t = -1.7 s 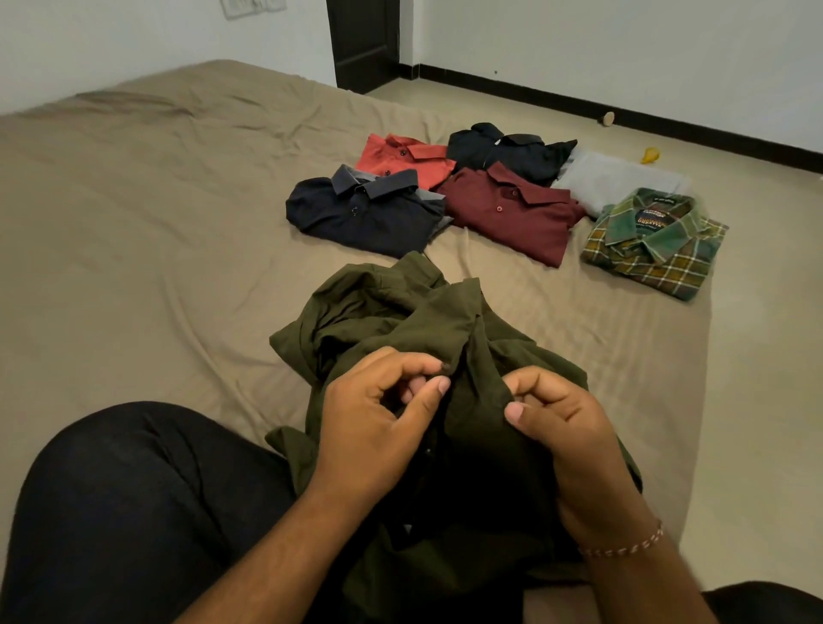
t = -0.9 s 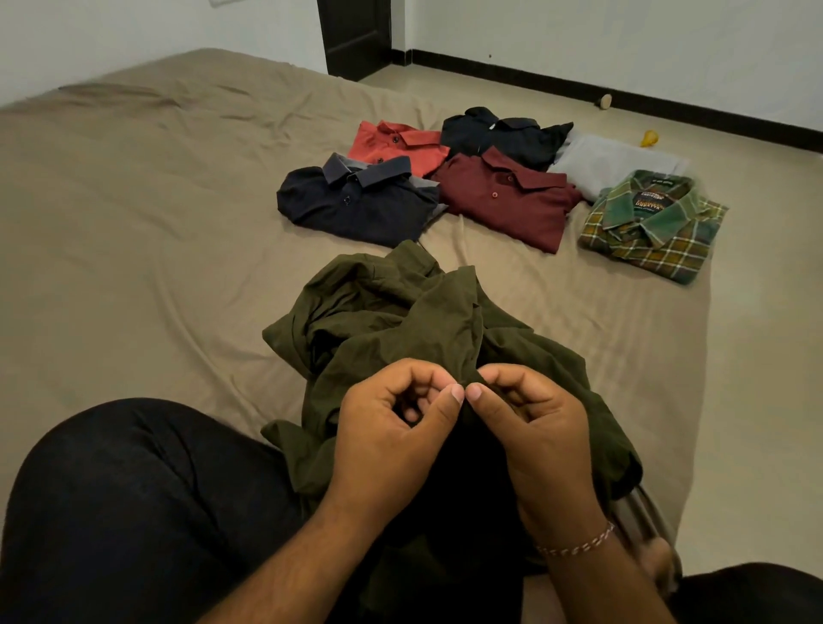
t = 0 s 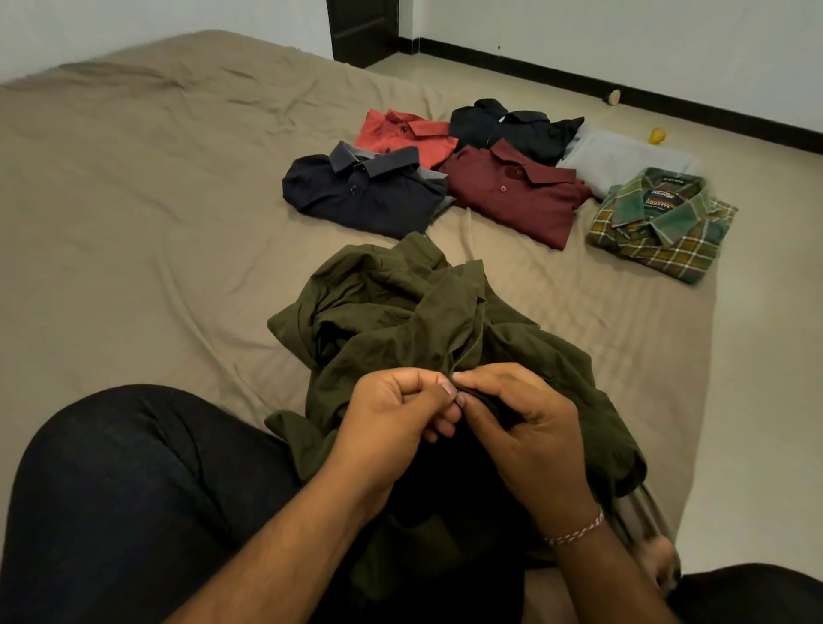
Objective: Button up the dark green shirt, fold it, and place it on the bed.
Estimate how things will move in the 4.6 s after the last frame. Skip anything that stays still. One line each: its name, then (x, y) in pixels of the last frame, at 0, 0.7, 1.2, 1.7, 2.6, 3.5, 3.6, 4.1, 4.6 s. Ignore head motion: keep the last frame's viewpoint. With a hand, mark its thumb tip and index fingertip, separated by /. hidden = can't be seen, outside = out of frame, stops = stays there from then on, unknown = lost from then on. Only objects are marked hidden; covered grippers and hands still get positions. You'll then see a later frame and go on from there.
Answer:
dark green button-up shirt: (457, 399) (455, 400) (455, 403) (457, 404) (427, 408) (426, 413) (429, 417) (411, 435) (391, 415)
left hand: (447, 388)/(462, 402) (457, 384)/(468, 326) (467, 387)/(475, 375) (477, 416)/(456, 320) (371, 361)/(406, 344) (370, 354)/(383, 304) (383, 358)/(396, 313) (386, 374)/(395, 333) (382, 376)/(379, 353)
right hand: (462, 397)/(458, 376) (475, 388)/(476, 373) (488, 386)/(483, 379) (493, 372)/(486, 370) (502, 397)/(493, 397) (515, 371)/(513, 395) (523, 369)/(501, 374) (448, 399)/(456, 369) (411, 397)/(422, 374)

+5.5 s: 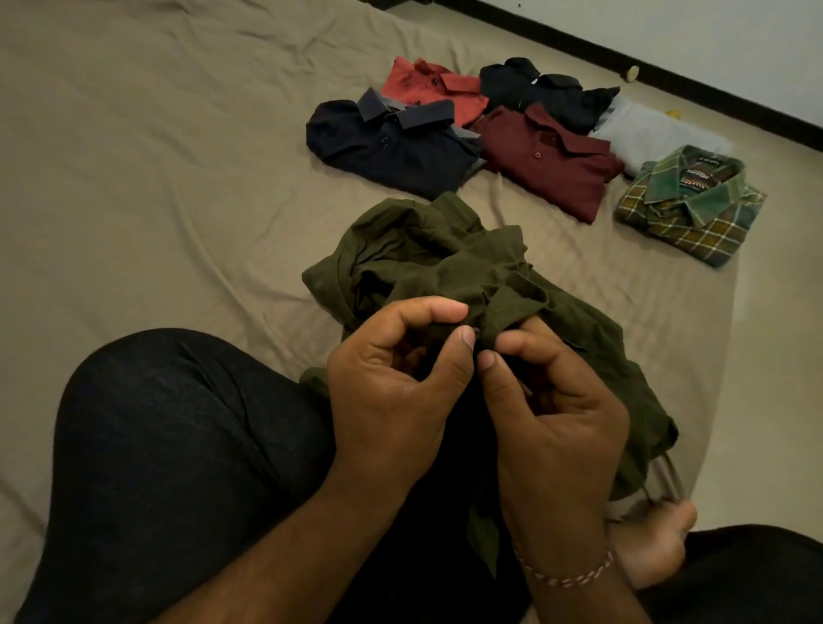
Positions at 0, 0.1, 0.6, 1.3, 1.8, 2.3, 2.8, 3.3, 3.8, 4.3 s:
dark green button-up shirt: (478, 354) (479, 355) (501, 357) (505, 352) (501, 356) (498, 356) (498, 358) (498, 361) (491, 363) (498, 353)
left hand: (459, 333)/(456, 311) (460, 334)/(457, 311) (504, 304)/(514, 289) (502, 346)/(508, 334) (496, 345)/(501, 335) (495, 347)/(496, 335) (501, 346)/(507, 360) (498, 349)/(501, 367) (455, 337)/(490, 300) (494, 371)/(507, 367)
right hand: (493, 353)/(502, 334) (492, 356)/(501, 338) (526, 317)/(525, 315) (514, 359)/(519, 342) (508, 362)/(512, 345) (499, 368)/(508, 349) (505, 368)/(510, 356) (514, 356)/(511, 350) (490, 387)/(507, 327) (516, 361)/(510, 366)

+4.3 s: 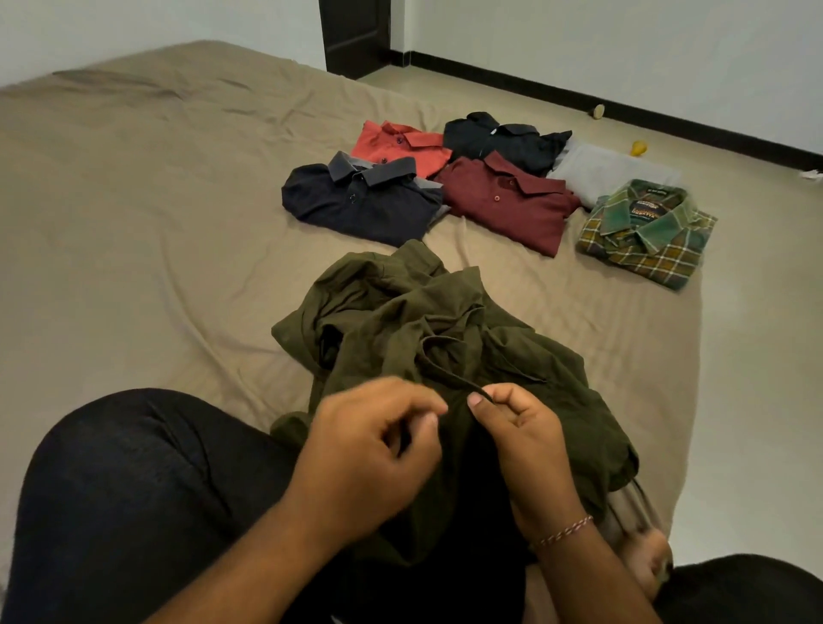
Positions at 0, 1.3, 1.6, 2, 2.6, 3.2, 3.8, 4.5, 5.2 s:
dark green button-up shirt: (453, 392) (454, 396) (519, 217) (439, 340) (451, 370) (451, 376) stops
left hand: (433, 414)/(444, 409) (383, 319)/(397, 310) outside (451, 348)/(476, 332) (466, 355)/(476, 341) (465, 358)/(469, 341) (474, 371)/(471, 349) (469, 369)/(464, 344) (465, 369)/(467, 357)
right hand: (471, 399)/(466, 404) (502, 353)/(495, 355) outside (461, 344)/(477, 360) (491, 378)/(499, 379) (502, 377)/(489, 368) (505, 379)/(494, 360) (490, 382)/(487, 357) (480, 386)/(480, 365)

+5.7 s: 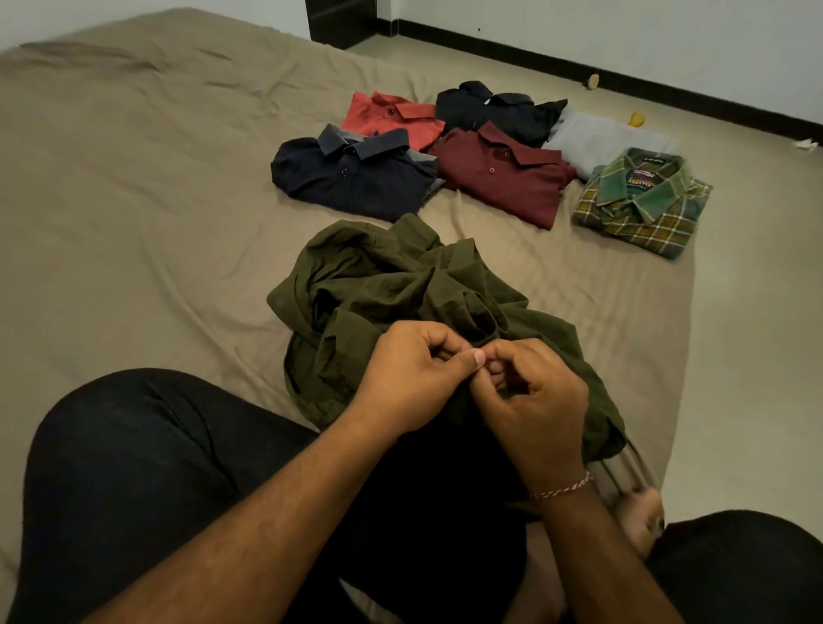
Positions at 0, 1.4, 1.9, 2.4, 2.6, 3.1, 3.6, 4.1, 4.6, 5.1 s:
dark green button-up shirt: (440, 345) (446, 352) (444, 352) (437, 362) (409, 372) (415, 367) (490, 249) (452, 280) (434, 297) (383, 292)
left hand: (479, 353)/(477, 359) (429, 316)/(443, 333) (387, 284)/(394, 276) (349, 281)/(365, 281) (272, 276)/(294, 284) (487, 322)/(470, 316) outside/(527, 7) (261, 181)/(274, 176) (438, 351)/(441, 254) (173, 236)/(210, 231)
right hand: (484, 359)/(484, 354) (510, 343)/(491, 331) (456, 371)/(443, 371) (488, 352)/(501, 328) (496, 355)/(517, 315) (452, 387)/(467, 390) (631, 244)/(629, 227) (560, 267)/(567, 250) (487, 324)/(493, 307) (453, 323)/(466, 274)

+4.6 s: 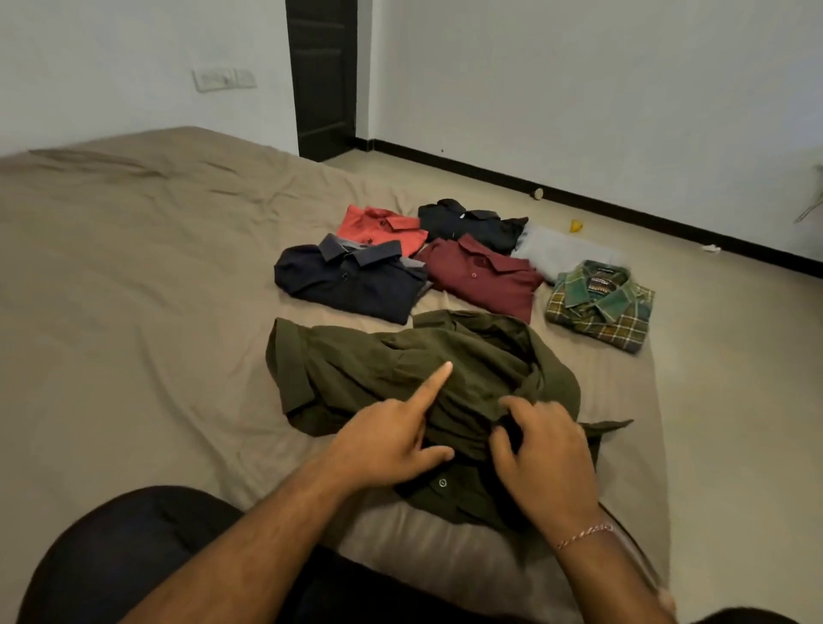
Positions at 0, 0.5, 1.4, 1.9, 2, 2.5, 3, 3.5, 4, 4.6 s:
dark green button-up shirt: (444, 399) (394, 394) (452, 421) (496, 163) (509, 156) (447, 237) (331, 344) (322, 310) (404, 241) outside
left hand: (451, 452)/(451, 360) (195, 344)/(233, 339) (380, 334)/(378, 327) outside outside outside outside outside outside outside
right hand: (496, 425)/(498, 408) (459, 422)/(468, 375) (498, 349)/(514, 344) (811, 28)/(777, 29) outside outside (463, 302)/(468, 270) (408, 216)/(403, 234) (655, 78)/(652, 63) outside

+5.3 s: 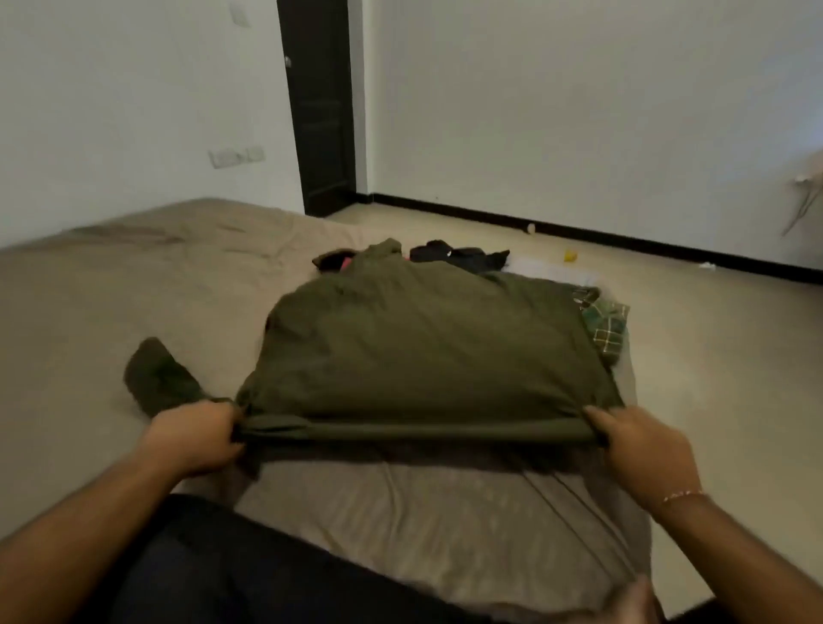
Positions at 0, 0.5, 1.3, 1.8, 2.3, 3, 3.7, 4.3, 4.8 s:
dark green button-up shirt: (418, 354) (420, 389) (420, 379) (421, 384) (426, 368) (430, 338) (422, 336) (434, 403) (415, 400)
left hand: (246, 443)/(234, 442) (244, 502)/(231, 484) (331, 395)/(305, 370) (392, 464)/(411, 435) (217, 426)/(240, 421) (368, 344)/(382, 288) (285, 365)/(299, 342) (293, 437)/(293, 412) (202, 408)/(180, 369)
right hand: (606, 453)/(598, 421) (644, 552)/(640, 539) (509, 430)/(525, 403) (468, 504)/(457, 444) (594, 491)/(553, 472) (496, 411)/(482, 366) (571, 423)/(536, 393) (542, 504)/(535, 437) (332, 459)/(324, 420)

